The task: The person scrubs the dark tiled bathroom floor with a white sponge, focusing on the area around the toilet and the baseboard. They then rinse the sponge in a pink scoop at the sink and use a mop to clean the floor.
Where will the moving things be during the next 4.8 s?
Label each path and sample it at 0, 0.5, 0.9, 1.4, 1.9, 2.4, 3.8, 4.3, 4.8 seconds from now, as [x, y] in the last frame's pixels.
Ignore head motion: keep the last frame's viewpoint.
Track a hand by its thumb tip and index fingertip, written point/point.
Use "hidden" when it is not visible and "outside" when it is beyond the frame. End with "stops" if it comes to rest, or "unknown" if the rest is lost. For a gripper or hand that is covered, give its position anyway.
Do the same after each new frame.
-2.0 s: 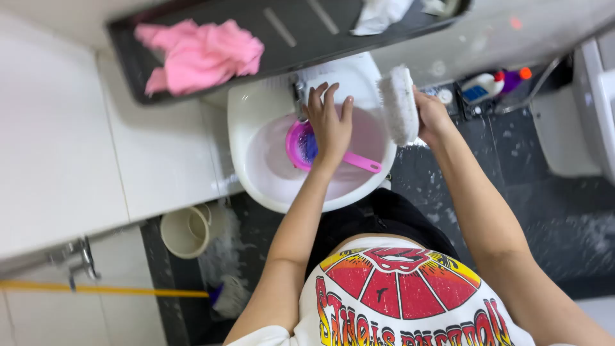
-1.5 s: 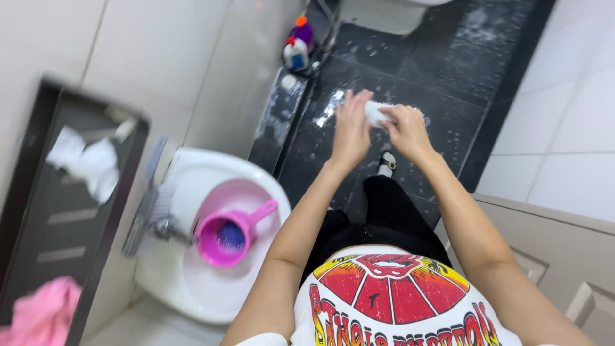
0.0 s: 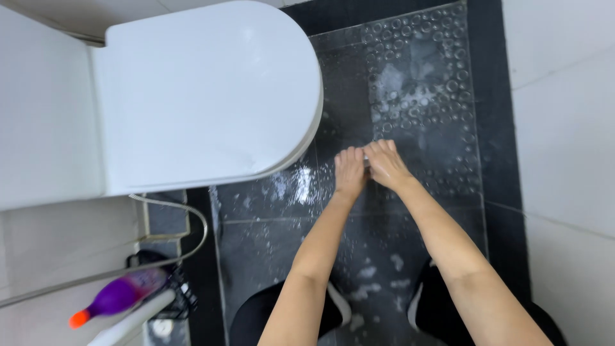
white scrub brush: [366, 162] hidden hidden hidden hidden [344, 218] hidden [319, 228] hidden
left hand: [366, 172]/[362, 151] [358, 140]/[355, 136] [350, 94]/[346, 93] [350, 98]/[346, 103] [350, 123]/[350, 119] [346, 222]/[343, 221] [326, 220]/[325, 217] [311, 225]/[308, 215] [303, 212]/[302, 206]
right hand: [371, 167]/[363, 153] [358, 131]/[362, 136] [348, 88]/[353, 94] [349, 96]/[354, 102] [348, 112]/[353, 118] [346, 217]/[351, 221] [326, 219]/[329, 219] [312, 226]/[316, 229] [301, 213]/[305, 215]

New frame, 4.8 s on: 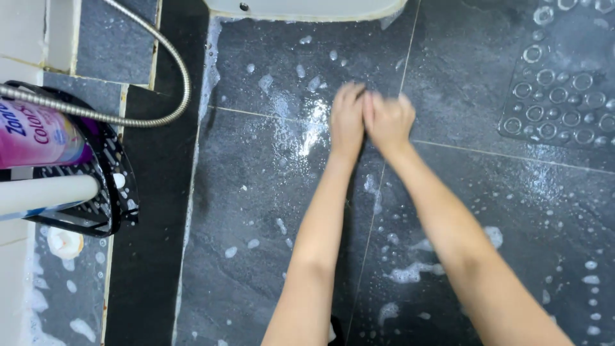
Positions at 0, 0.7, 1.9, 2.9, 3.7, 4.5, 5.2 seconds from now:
left hand: [365, 103]/[366, 93] [327, 122]/[327, 118] [220, 73]/[222, 74] [476, 168]/[479, 160] [504, 115]/[504, 112] [535, 253]/[541, 246] [551, 244]/[553, 239]
right hand: [367, 97]/[371, 105] [327, 112]/[335, 127] [206, 62]/[232, 78] [483, 161]/[485, 175] [519, 106]/[513, 129] [553, 254]/[542, 258] [569, 246]/[555, 262]

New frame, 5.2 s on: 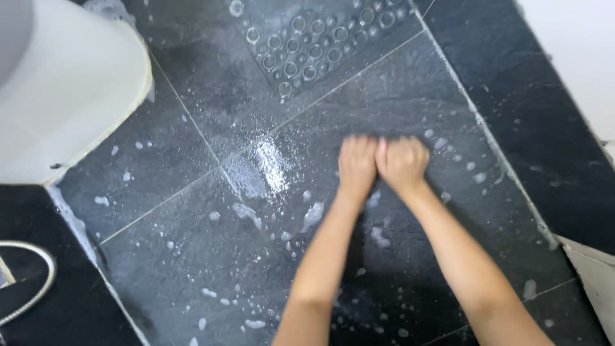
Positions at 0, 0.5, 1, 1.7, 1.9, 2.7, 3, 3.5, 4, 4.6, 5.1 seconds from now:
white scrub brush: hidden [393, 89] hidden hidden hidden [230, 253] [218, 278] [198, 316] [141, 279] [119, 296] [231, 288]
left hand: [378, 146]/[376, 141] [395, 65]/[394, 64] [367, 107]/[363, 103] [252, 152]/[249, 145] [249, 164]/[244, 154] [228, 255]/[223, 252] [167, 218]/[164, 214] [197, 306]/[191, 291] [131, 267]/[132, 265] [104, 284]/[106, 282] [231, 279]/[217, 268]
right hand: [382, 139]/[391, 155] [404, 51]/[404, 68] [369, 99]/[379, 111] [246, 145]/[261, 149] [245, 159]/[262, 165] [222, 259]/[236, 261] [154, 223]/[166, 221] [182, 312]/[182, 304] [113, 279]/[128, 274] [82, 303]/[91, 296] [224, 281]/[237, 277]

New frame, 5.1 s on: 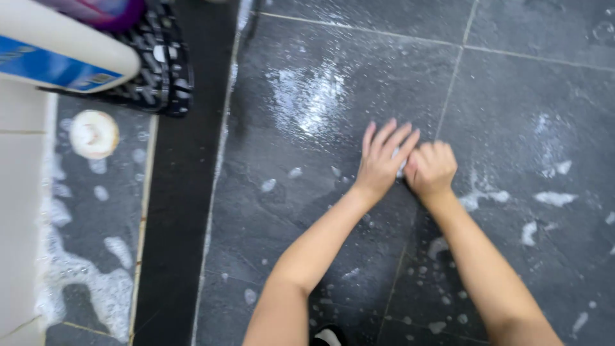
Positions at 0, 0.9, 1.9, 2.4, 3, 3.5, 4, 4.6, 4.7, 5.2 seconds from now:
white scrub brush: [402, 163] [503, 163] [567, 279] outside outside outside [492, 263] [375, 258] [375, 229] [337, 263]
left hand: [408, 156]/[416, 134] [499, 150]/[501, 146] [560, 264]/[570, 259] outside outside outside [490, 248]/[497, 243] [370, 247]/[371, 243] [368, 216]/[368, 212] [335, 246]/[336, 241]
right hand: [406, 152]/[415, 158] [524, 147]/[522, 152] [596, 276]/[587, 269] outside outside outside [516, 257]/[512, 254] [380, 253]/[380, 247] [382, 219]/[386, 218] [344, 249]/[344, 246]

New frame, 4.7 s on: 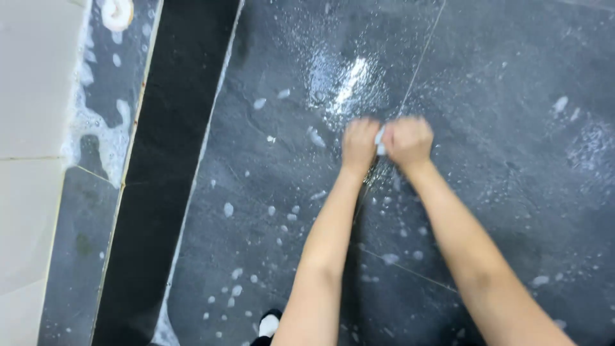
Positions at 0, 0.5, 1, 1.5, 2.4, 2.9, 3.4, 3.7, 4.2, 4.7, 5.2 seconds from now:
white scrub brush: [381, 140] [341, 165] [308, 136] [280, 83] [261, 135] [262, 70] [301, 58] [318, 136] [348, 78] [417, 46] [457, 138]
left hand: [376, 130]/[377, 126] [342, 152]/[343, 147] [304, 126]/[307, 120] [278, 79]/[279, 78] [258, 127]/[258, 121] [254, 61]/[256, 62] [296, 42]/[296, 40] [320, 122]/[327, 103] [346, 68]/[349, 64] [415, 32]/[415, 32] [454, 127]/[455, 123]
right hand: [387, 127]/[392, 129] [349, 149]/[350, 147] [312, 123]/[315, 124] [279, 73]/[287, 80] [260, 126]/[265, 121] [258, 58]/[265, 61] [302, 34]/[308, 42] [324, 123]/[327, 119] [355, 61]/[359, 65] [430, 26]/[432, 33] [477, 125]/[478, 126]

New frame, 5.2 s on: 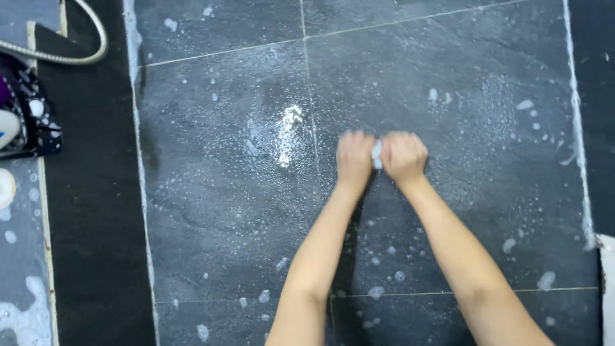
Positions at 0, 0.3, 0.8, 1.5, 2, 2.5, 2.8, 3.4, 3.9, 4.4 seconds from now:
white scrub brush: [378, 154] [398, 172] [433, 171] [495, 234] [516, 244] [358, 317] [321, 245] [280, 280] [232, 344] outside
left hand: [372, 146]/[371, 143] [392, 162]/[393, 154] [431, 159]/[429, 158] [494, 226]/[495, 223] [512, 231]/[513, 229] [353, 305]/[351, 301] [312, 234]/[313, 231] [274, 266]/[274, 263] [228, 329]/[227, 323] outside
right hand: [384, 139]/[387, 139] [409, 159]/[410, 157] [446, 157]/[446, 161] [516, 226]/[513, 228] [540, 236]/[533, 235] [362, 322]/[364, 311] [319, 240]/[329, 243] [275, 276]/[283, 273] [225, 339]/[229, 329] outside

